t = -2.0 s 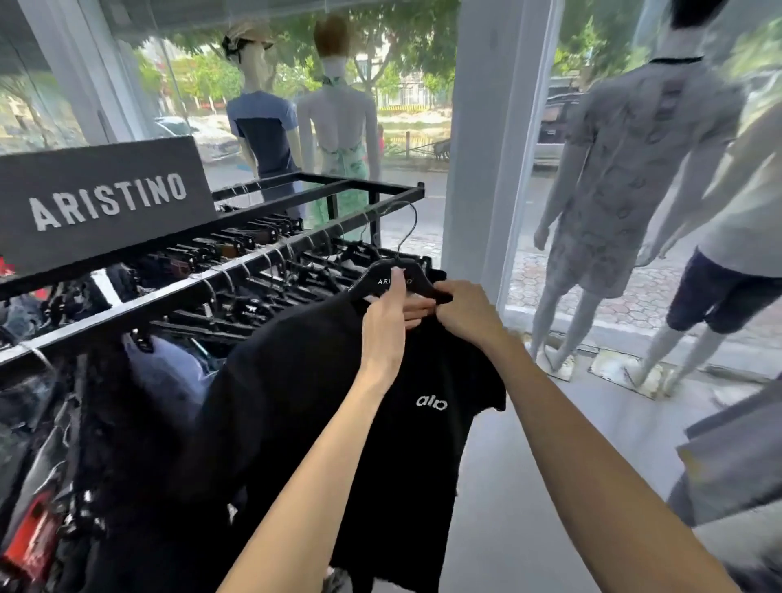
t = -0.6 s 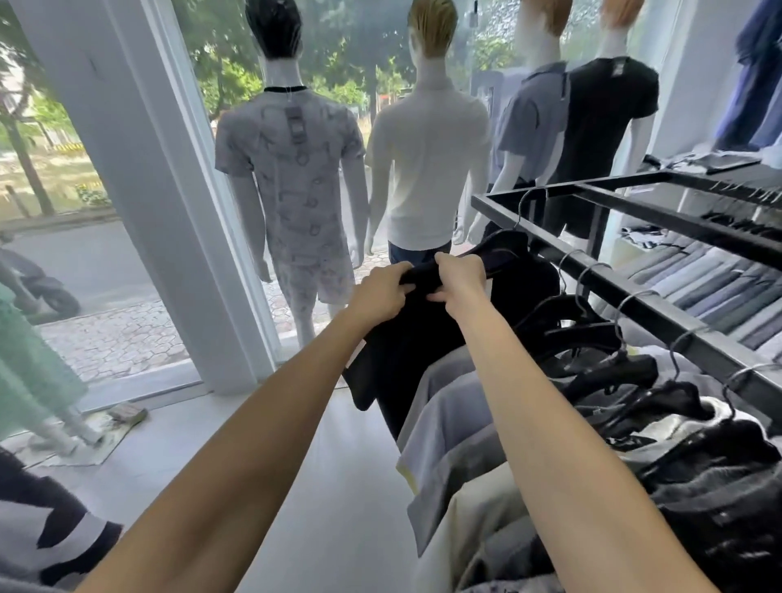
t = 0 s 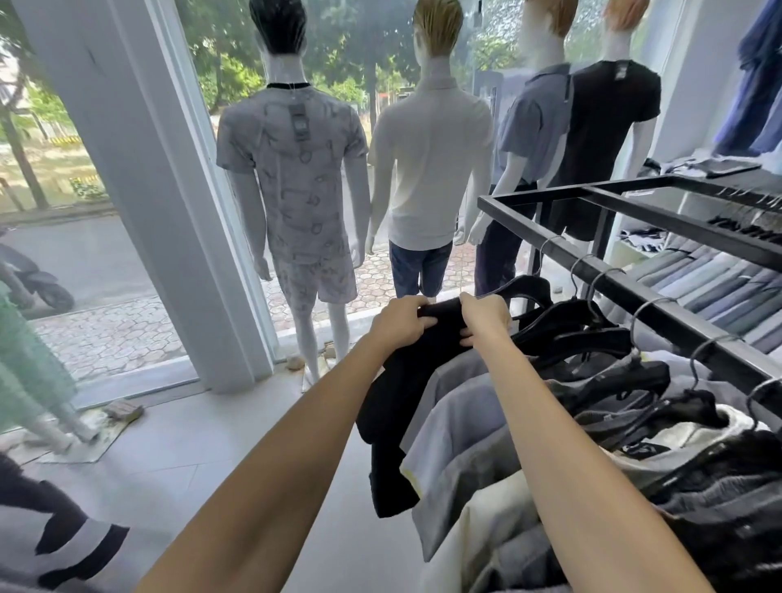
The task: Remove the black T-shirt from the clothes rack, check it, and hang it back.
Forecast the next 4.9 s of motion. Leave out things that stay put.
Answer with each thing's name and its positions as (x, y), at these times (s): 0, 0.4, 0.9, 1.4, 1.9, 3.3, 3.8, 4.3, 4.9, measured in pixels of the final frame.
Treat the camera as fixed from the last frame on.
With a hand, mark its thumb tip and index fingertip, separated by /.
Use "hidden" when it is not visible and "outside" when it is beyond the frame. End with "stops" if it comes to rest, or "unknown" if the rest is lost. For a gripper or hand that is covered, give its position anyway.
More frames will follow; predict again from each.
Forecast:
black T-shirt with alo logo: (409, 379) (440, 354) stops
black alo T-shirt with striped sleeves: hidden hidden outside outside outside outside outside outside (188, 589)
left hand: (433, 320)/(430, 309) (310, 353)/(298, 333) outside outside outside unknown
right hand: (461, 296)/(469, 308) (368, 331)/(382, 306) outside outside outside unknown

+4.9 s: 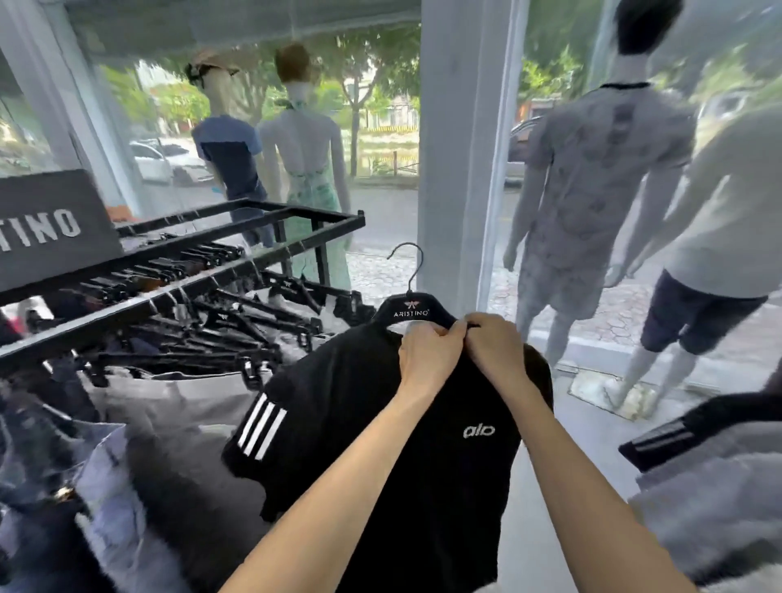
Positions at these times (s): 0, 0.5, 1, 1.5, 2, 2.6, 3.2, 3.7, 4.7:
black alo T-shirt with striped sleeves: (422, 465) (530, 421) (553, 367) (656, 366) (762, 371) (747, 357) stops
black T-shirt with RELOAD print: hidden hidden hidden hidden hidden hidden (295, 458) (295, 458) (211, 506)
left hand: (462, 319)/(452, 359) (568, 305)/(554, 317) (610, 280)/(614, 281) (764, 282)/outside outside (659, 291)/(657, 295) (285, 315)/(309, 295) (205, 369)/(211, 335) (173, 366)/(165, 367)
right hand: (471, 337)/(453, 338) (563, 327)/(551, 331) (625, 262)/(612, 279) outside/(769, 290) outside (688, 290)/(687, 287) (321, 321)/(327, 301) (258, 362)/(261, 347) (211, 400)/(210, 357)

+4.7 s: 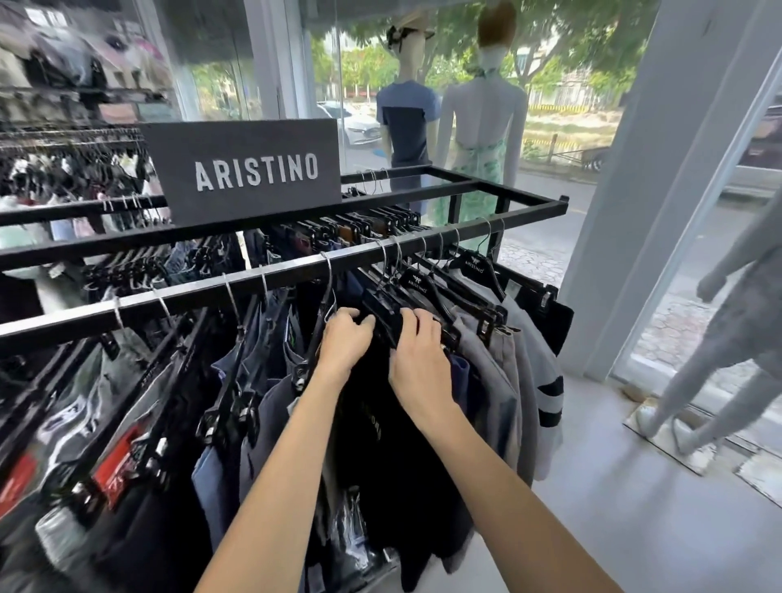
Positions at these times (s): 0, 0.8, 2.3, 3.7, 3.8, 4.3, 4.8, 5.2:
black T-shirt with RELOAD print: (385, 452) (489, 445) (691, 456) outside outside (743, 505) outside outside
left hand: (373, 314)/(361, 313) (499, 273)/(497, 295) outside outside outside outside outside unknown
right hand: (397, 355)/(405, 316) (535, 312)/(517, 300) outside outside outside outside outside unknown

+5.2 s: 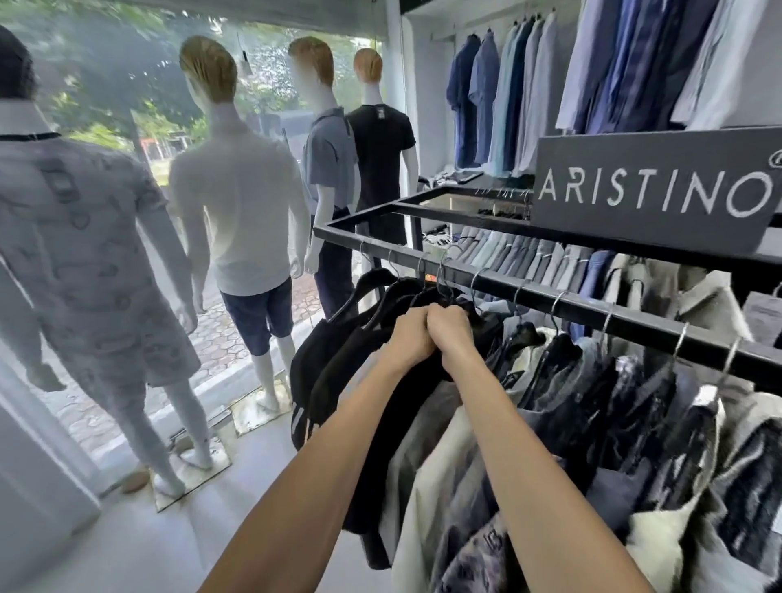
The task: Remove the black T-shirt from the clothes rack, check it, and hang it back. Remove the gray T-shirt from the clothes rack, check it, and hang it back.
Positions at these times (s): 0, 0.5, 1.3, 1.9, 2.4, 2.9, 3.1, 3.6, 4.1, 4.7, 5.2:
black T-shirt with RELOAD print: (397, 428) (380, 405) (372, 409) (370, 424) stops
left hand: (437, 332)/(444, 332) (390, 311)/(394, 307) (375, 317)/(373, 316) (6, 552)/(17, 543) unknown
right hand: (434, 305)/(448, 315) (395, 299)/(400, 307) (388, 310)/(408, 296) (33, 544)/(38, 506) unknown

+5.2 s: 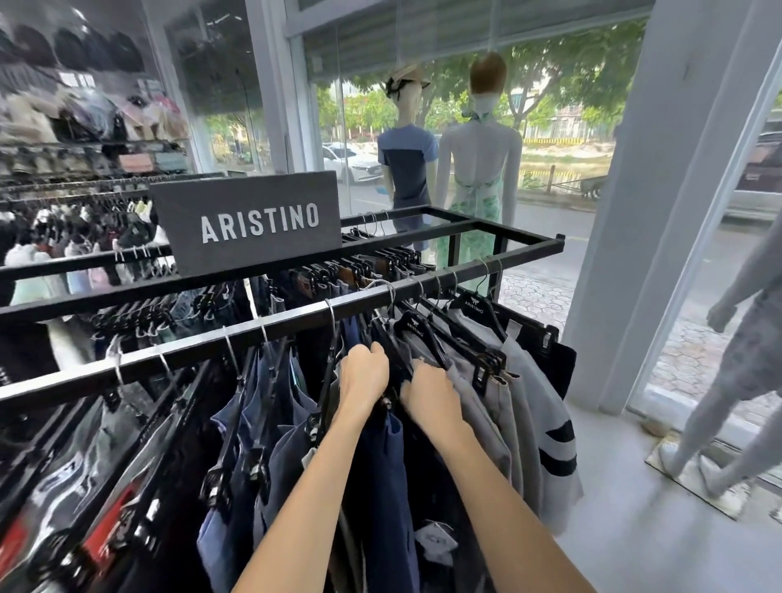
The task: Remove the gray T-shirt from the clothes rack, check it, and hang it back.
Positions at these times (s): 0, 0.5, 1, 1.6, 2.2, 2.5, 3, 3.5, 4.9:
gray washed T-shirt: hidden hidden hidden (484, 493) (512, 478) (573, 492) (719, 535) (737, 592) outside
left hand: (372, 344)/(380, 366) (377, 334)/(382, 352) (359, 356)/(377, 377) (412, 334)/(422, 326) (442, 331)/(447, 335) (573, 335)/(575, 333) outside outside outside
right hand: (411, 382)/(412, 372) (426, 358)/(411, 360) (413, 365)/(412, 361) (449, 386)/(453, 369) (511, 397)/(505, 385) (660, 390)/(638, 382) outside outside unknown

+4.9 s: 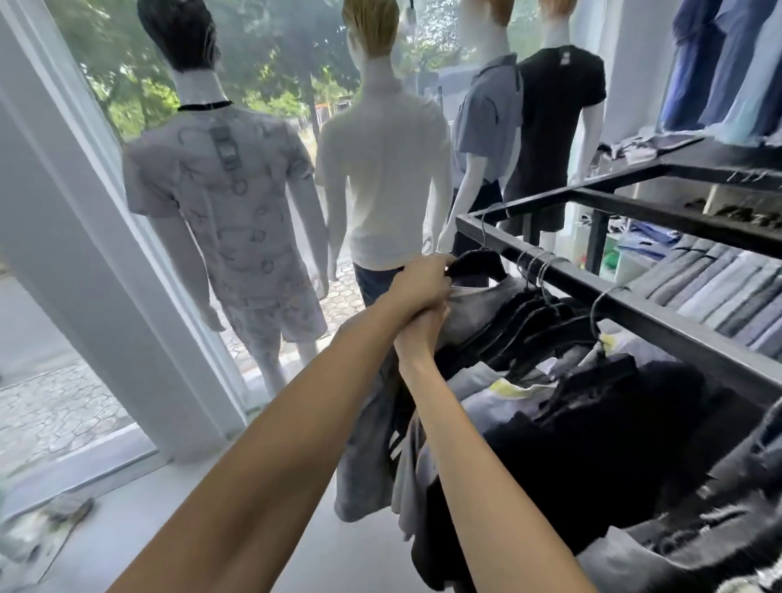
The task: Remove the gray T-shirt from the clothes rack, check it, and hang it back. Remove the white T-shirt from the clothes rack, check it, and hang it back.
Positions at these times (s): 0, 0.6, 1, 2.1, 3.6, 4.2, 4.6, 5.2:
gray washed T-shirt: (379, 410) (378, 396) (377, 383) stops
white T-shirt with black sleeve stripes: outside outside outside outside outside outside outside (330, 474)
left hand: (442, 281)/(454, 270) (435, 293)/(442, 292) (105, 399)/(108, 379) unknown

